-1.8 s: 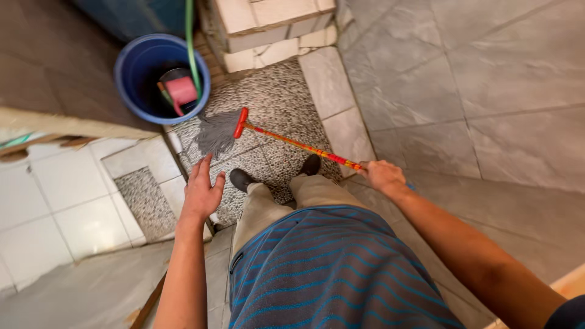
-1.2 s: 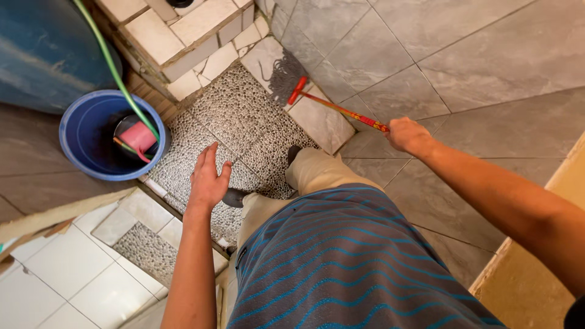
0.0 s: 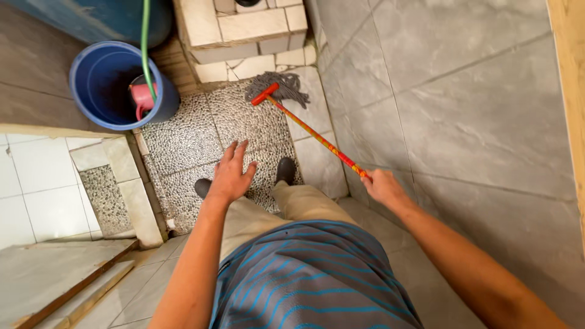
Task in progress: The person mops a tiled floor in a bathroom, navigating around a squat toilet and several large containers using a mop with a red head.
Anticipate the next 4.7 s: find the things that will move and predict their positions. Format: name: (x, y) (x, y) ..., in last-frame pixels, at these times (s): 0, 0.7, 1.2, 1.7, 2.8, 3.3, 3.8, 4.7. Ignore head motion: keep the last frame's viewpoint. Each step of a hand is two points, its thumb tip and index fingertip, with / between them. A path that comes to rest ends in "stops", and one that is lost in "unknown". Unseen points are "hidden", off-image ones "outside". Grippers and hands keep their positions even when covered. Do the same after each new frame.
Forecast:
string mop with red head: (305, 126) (267, 122) (161, 174) (133, 177) (235, 134) (230, 126) (251, 118) (237, 173)
left hand: (255, 164)/(244, 141) (160, 198)/(142, 179) (88, 223)/(70, 208) (78, 224)/(60, 205) (84, 133)/(92, 103) (70, 110)/(82, 80) (114, 98)/(131, 71) (170, 45)/(200, 34)
right hand: (362, 178)/(363, 175) (331, 164)/(335, 158) (231, 177)/(236, 170) (209, 179)/(215, 169) (248, 203)/(256, 206) (230, 182)/(228, 186) (244, 185)/(248, 183) (180, 214)/(187, 211)

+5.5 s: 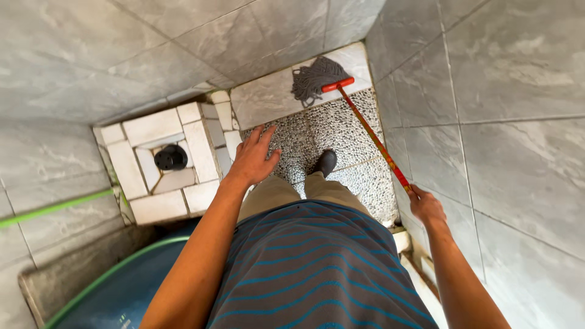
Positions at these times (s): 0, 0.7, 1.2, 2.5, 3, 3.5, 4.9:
string mop with red head: (367, 127) (372, 161) (337, 83) (317, 178) (329, 71) (303, 176) (329, 96)
left hand: (277, 153)/(271, 126) (305, 102)/(316, 77) (247, 42)/(265, 22) (301, 113)/(325, 100) (297, 53)/(319, 37) (332, 56)/(357, 53) (277, 38)/(298, 27)
right hand: (410, 192)/(413, 185) (385, 234)/(388, 229) (324, 149)/(326, 152) (280, 234)/(287, 234) (306, 131)/(308, 137) (247, 215)/(251, 220) (306, 161)/(310, 167)

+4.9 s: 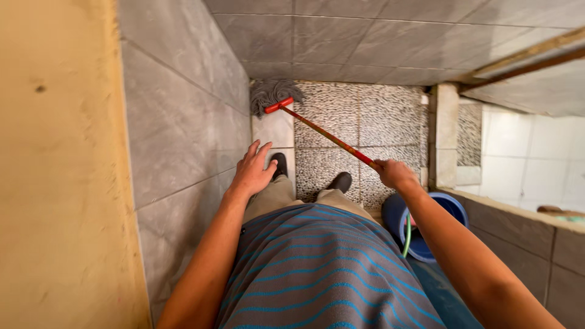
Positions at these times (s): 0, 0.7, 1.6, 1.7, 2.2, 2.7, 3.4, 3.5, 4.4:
string mop with red head: (318, 129) (391, 175) (347, 122) (358, 128) (412, 174) (402, 188) (392, 191) (374, 188) (379, 179)
left hand: (274, 162)/(268, 142) (318, 116)/(324, 96) (304, 149)/(297, 128) (312, 150)/(305, 129) (363, 102)/(370, 83) (400, 112)/(417, 102) (439, 143)/(454, 152) (435, 140)/(448, 150) (390, 138)/(406, 149)
right hand: (373, 166)/(376, 163) (399, 227)/(399, 228) (390, 160)/(390, 161) (405, 171)/(404, 169) (413, 231)/(408, 235) (376, 235)/(375, 235) (343, 213)/(342, 214) (326, 209)/(325, 211) (325, 180)/(324, 180)

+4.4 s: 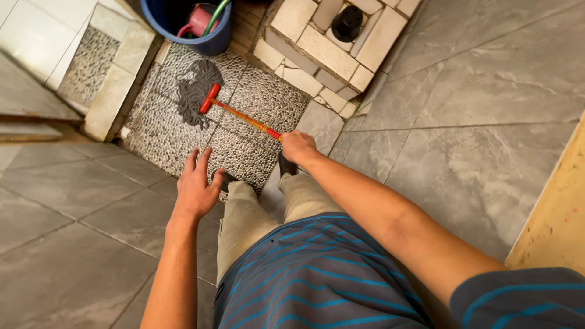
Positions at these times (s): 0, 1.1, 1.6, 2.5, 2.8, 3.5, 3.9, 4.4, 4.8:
string mop with red head: (238, 114) (244, 128) (206, 116) (190, 73) (233, 74) (217, 118) (177, 113) (233, 126) (305, 179)
left hand: (221, 171)/(208, 147) (212, 218)/(187, 209) (161, 198)/(136, 189) (219, 201)/(195, 206) (234, 189)/(208, 191) (236, 196)/(209, 204) (264, 183)/(245, 204) (335, 207)/(327, 225) (343, 216)/(336, 235)
right hand: (291, 145)/(290, 145) (301, 140)/(304, 137) (270, 121)/(273, 118) (261, 35)/(257, 32) (301, 34)/(294, 32) (269, 68)/(265, 67) (203, 59)/(199, 57) (236, 43)/(229, 38) (287, 112)/(281, 113)

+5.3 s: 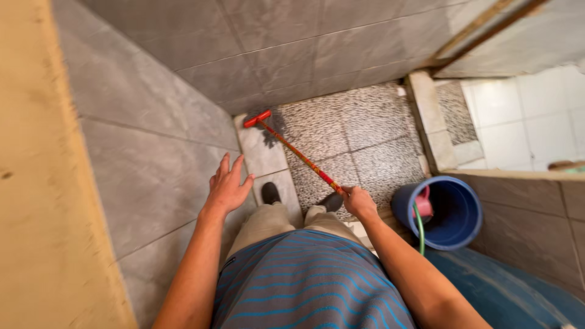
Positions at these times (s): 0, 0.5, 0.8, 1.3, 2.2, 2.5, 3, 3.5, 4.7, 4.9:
string mop with red head: (291, 147) (393, 188) (394, 161) (372, 143) (299, 144) (308, 160) (335, 190) (357, 186) (494, 124) (498, 103)
left hand: (252, 177)/(239, 155) (323, 147)/(321, 123) (325, 122)/(334, 98) (297, 100)/(311, 78) (263, 136)/(260, 109) (258, 174)/(247, 148) (249, 196)/(234, 176) (295, 187)/(287, 162) (477, 63)/(491, 46) (502, 38)/(519, 20)
right hand: (341, 192)/(342, 189) (410, 256)/(409, 256) (389, 212)/(384, 223) (355, 198)/(356, 200) (345, 192)/(344, 187) (361, 211)/(362, 203) (394, 243)/(395, 233) (407, 249)/(405, 245) (482, 175)/(477, 179) (483, 152)/(475, 161)

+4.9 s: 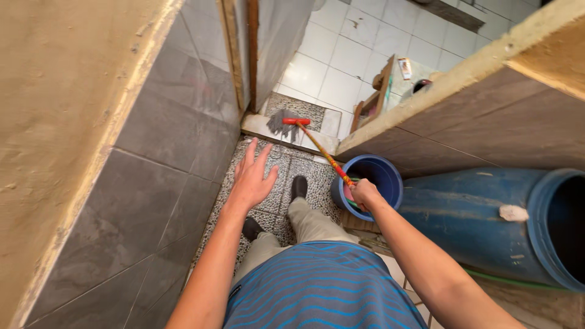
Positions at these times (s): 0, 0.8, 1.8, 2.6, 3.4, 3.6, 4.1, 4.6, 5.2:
string mop with red head: (319, 146) (329, 93) (352, 105) (341, 127) (333, 189) (341, 203) (312, 314) outside (345, 280)
left hand: (276, 170)/(269, 146) (310, 104)/(306, 84) (297, 92)/(294, 72) (288, 150)/(278, 129) (280, 285)/(260, 267) (304, 305)/(283, 287) outside outside outside/(264, 321)
right hand: (351, 185)/(354, 193) (357, 128)/(360, 132) (359, 146)/(362, 150) (369, 168)/(370, 170) (396, 235)/(397, 229) (406, 247)/(406, 239) (380, 308)/(372, 298) outside (399, 322)/(395, 314)

